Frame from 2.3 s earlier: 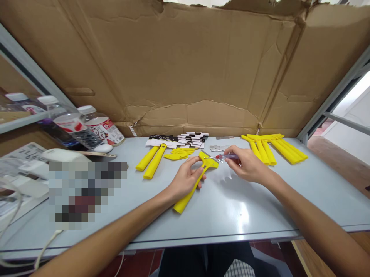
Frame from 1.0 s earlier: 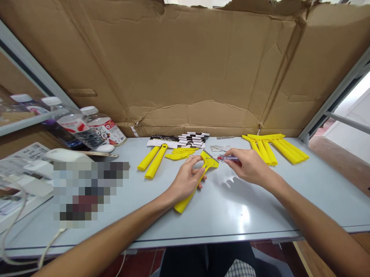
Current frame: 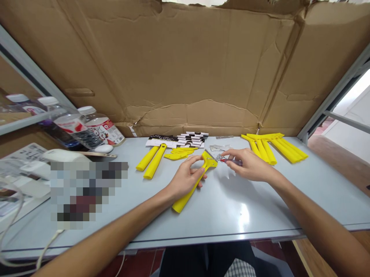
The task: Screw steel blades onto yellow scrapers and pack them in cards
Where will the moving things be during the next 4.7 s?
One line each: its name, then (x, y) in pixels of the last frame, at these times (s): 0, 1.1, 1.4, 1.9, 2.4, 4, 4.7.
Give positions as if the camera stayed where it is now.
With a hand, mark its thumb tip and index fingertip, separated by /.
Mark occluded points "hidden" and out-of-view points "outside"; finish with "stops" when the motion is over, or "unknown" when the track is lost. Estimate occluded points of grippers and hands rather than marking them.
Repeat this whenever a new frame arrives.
yellow scraper with steel blade: (193, 184) (193, 179) (193, 180) (195, 180) (204, 178) (223, 154) (235, 143)
small purple-handled screwdriver: (230, 160) (240, 154) (239, 154) (239, 155) (238, 156) hidden hidden
black and white packaging card: hidden hidden hidden hidden hidden (189, 131) (209, 155)
left hand: (209, 167)/(206, 159) (207, 162)/(201, 162) (207, 163)/(202, 163) (208, 163)/(203, 160) (208, 163)/(202, 157) (197, 128)/(190, 125) (206, 160)/(200, 152)
right hand: (227, 162)/(220, 160) (243, 156)/(241, 157) (242, 157)/(240, 157) (239, 158)/(239, 156) (237, 159)/(237, 157) (216, 154)/(220, 153) (229, 140)/(233, 142)

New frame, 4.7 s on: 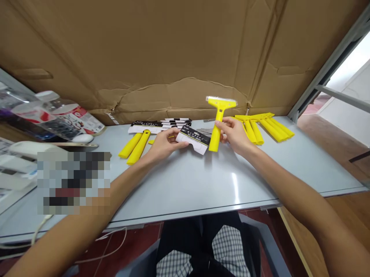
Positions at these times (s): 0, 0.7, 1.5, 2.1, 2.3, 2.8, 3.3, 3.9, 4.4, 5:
yellow scraper with steel blade: (218, 125) (220, 124) (215, 126) (211, 132) (208, 135) (197, 152) (200, 150) (200, 149) (184, 162) (187, 159)
black and white packaging card: (193, 139) (202, 149) (202, 151) (201, 151) (203, 152) (202, 162) (202, 155) (203, 151) (193, 140) (186, 132)
left hand: (190, 145)/(184, 136) (201, 156)/(200, 148) (194, 141)/(197, 147) (195, 142)/(197, 144) (195, 145)/(195, 140) (195, 144)/(195, 144) (194, 142)/(191, 142) (197, 148)/(196, 137) (189, 140)/(184, 130) (182, 138)/(173, 131)
right hand: (211, 122)/(217, 124) (214, 119)/(224, 123) (207, 129)/(213, 128) (201, 138)/(207, 134) (202, 135)/(208, 133) (203, 134)/(205, 137) (206, 132)/(213, 126) (207, 132)/(216, 123) (206, 133)/(204, 135) (185, 164)/(187, 147)

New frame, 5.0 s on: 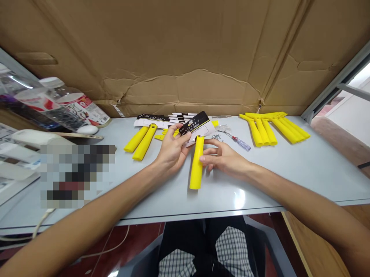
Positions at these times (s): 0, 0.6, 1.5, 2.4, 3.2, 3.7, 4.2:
yellow scraper with steel blade: (198, 156) (212, 147) (212, 146) (215, 159) (211, 180) (213, 175) (213, 175)
black and white packaging card: (196, 128) (188, 136) (191, 134) (203, 131) (209, 153) stops
left hand: (192, 133)/(182, 126) (194, 136)/(189, 130) (187, 119)/(195, 130) (195, 129)/(190, 121) (197, 146)/(201, 143) (196, 145)/(199, 142) (197, 170)/(195, 153)
right hand: (196, 161)/(197, 144) (209, 159)/(210, 145) (212, 150)/(207, 140) (205, 153)/(207, 150) (217, 145)/(219, 144) (220, 144)/(218, 143) (226, 166)/(230, 149)

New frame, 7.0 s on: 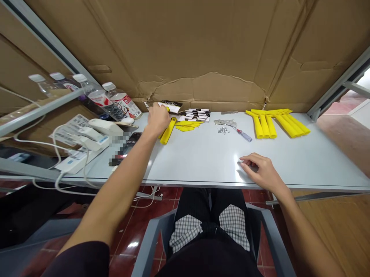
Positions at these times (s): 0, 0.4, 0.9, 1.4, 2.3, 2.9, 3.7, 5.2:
yellow scraper with steel blade: (162, 118) (167, 125) stops
small purple-handled screwdriver: (243, 134) (243, 134) (243, 134) (243, 134) (243, 134) (243, 134) (244, 130) (238, 126)
black and white packaging card: (170, 106) (174, 113) stops
yellow scraper without blade: (264, 125) (264, 125) (264, 125) (264, 125) (261, 116) (220, 156) (222, 159) (222, 159)
left hand: (167, 114)/(165, 112) (173, 119)/(170, 117) (194, 129)/(193, 129) (204, 124)/(205, 123) (207, 125)/(208, 127) (211, 134)/(211, 136) (210, 138)/(210, 138) (189, 112)/(192, 118)
right hand: (242, 164)/(239, 162) (242, 164)/(238, 162) (242, 164)/(239, 163) (260, 132)/(257, 136) (258, 113)/(261, 120) (218, 146)/(226, 148) (245, 131)/(243, 128) (236, 126)/(232, 127)

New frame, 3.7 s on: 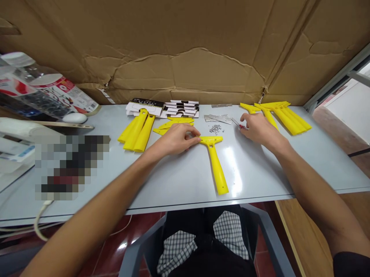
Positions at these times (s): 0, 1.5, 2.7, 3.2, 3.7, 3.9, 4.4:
small purple-handled screwdriver: (241, 127) (234, 122) (243, 133) (243, 133) (243, 133) (241, 134) (232, 137)
left hand: (200, 139)/(200, 139) (170, 105)/(175, 113) (157, 102)/(170, 109) (158, 104)/(171, 110) (157, 102)/(169, 109) (156, 102)/(169, 110) (156, 106)/(170, 111)
right hand: (242, 129)/(239, 124) (231, 121)/(226, 123) (237, 107)/(232, 112) (244, 100)/(236, 110) (237, 116)/(239, 119) (237, 128)/(239, 128) (247, 101)/(239, 109)

